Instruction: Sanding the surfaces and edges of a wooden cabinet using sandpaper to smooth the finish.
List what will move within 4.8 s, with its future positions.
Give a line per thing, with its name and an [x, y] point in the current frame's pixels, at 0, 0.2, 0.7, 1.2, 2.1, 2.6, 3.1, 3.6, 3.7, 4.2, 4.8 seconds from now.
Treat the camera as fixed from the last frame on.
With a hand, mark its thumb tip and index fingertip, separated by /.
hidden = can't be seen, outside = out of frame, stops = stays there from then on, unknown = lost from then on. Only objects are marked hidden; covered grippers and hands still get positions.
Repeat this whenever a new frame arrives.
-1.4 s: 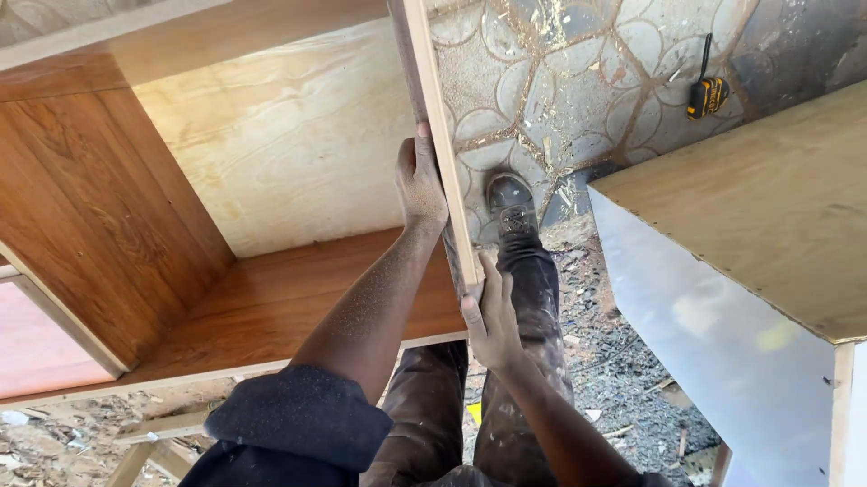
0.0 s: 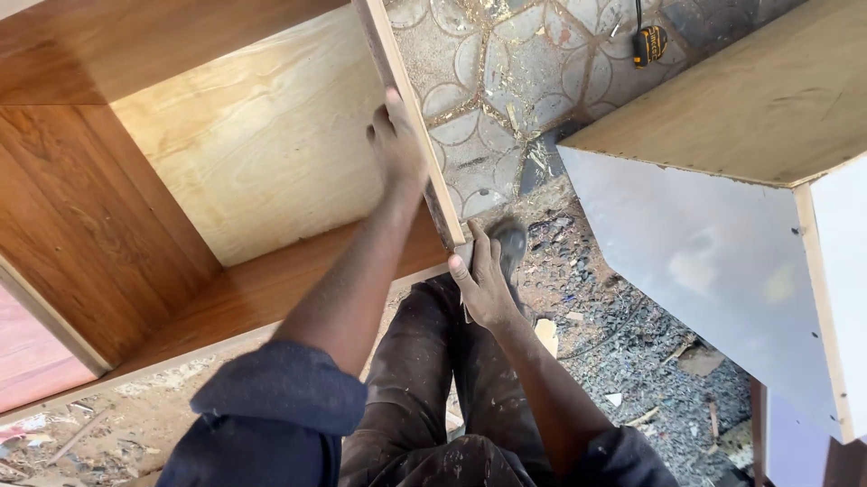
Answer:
folded sandpaper sheet: [463, 260] [472, 267] [502, 340] [495, 327] [471, 291] [465, 292] [467, 269] [468, 274] [465, 299] [462, 280] [459, 273]
left hand: [395, 98]/[398, 105] [468, 207]/[418, 166] [473, 226]/[458, 195] [474, 176]/[466, 186] [477, 187]/[460, 199] [477, 188]/[456, 197] stops
right hand: [453, 258]/[472, 222] [449, 279]/[480, 229] [503, 321]/[502, 318] [496, 310]/[502, 288] [472, 251]/[479, 265] [470, 253]/[472, 263] [468, 240]/[474, 255] [468, 250]/[472, 262] [468, 255]/[471, 265] [467, 247]/[456, 261] [465, 241]/[457, 251]

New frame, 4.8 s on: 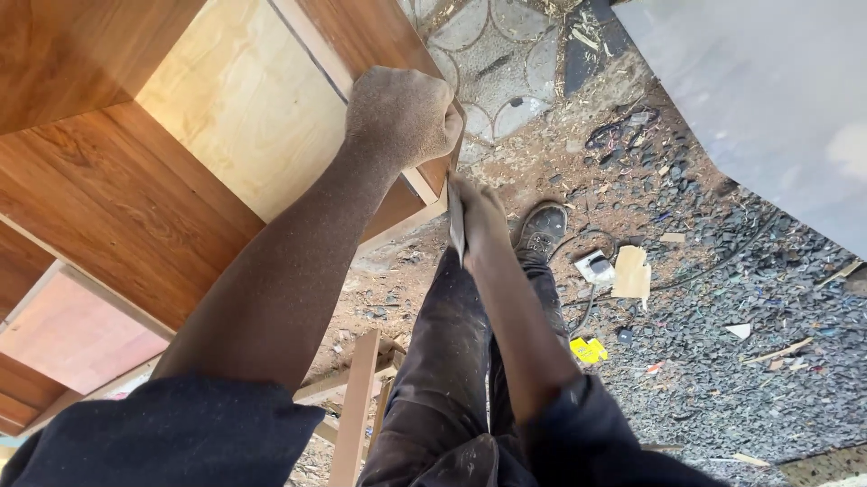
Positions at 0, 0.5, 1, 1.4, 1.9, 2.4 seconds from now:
folded sandpaper sheet: [455, 219] [456, 205] [459, 229] [459, 203] [460, 244] [459, 225]
left hand: [444, 109]/[422, 122] [452, 108]/[445, 64] [444, 107]/[426, 116] stops

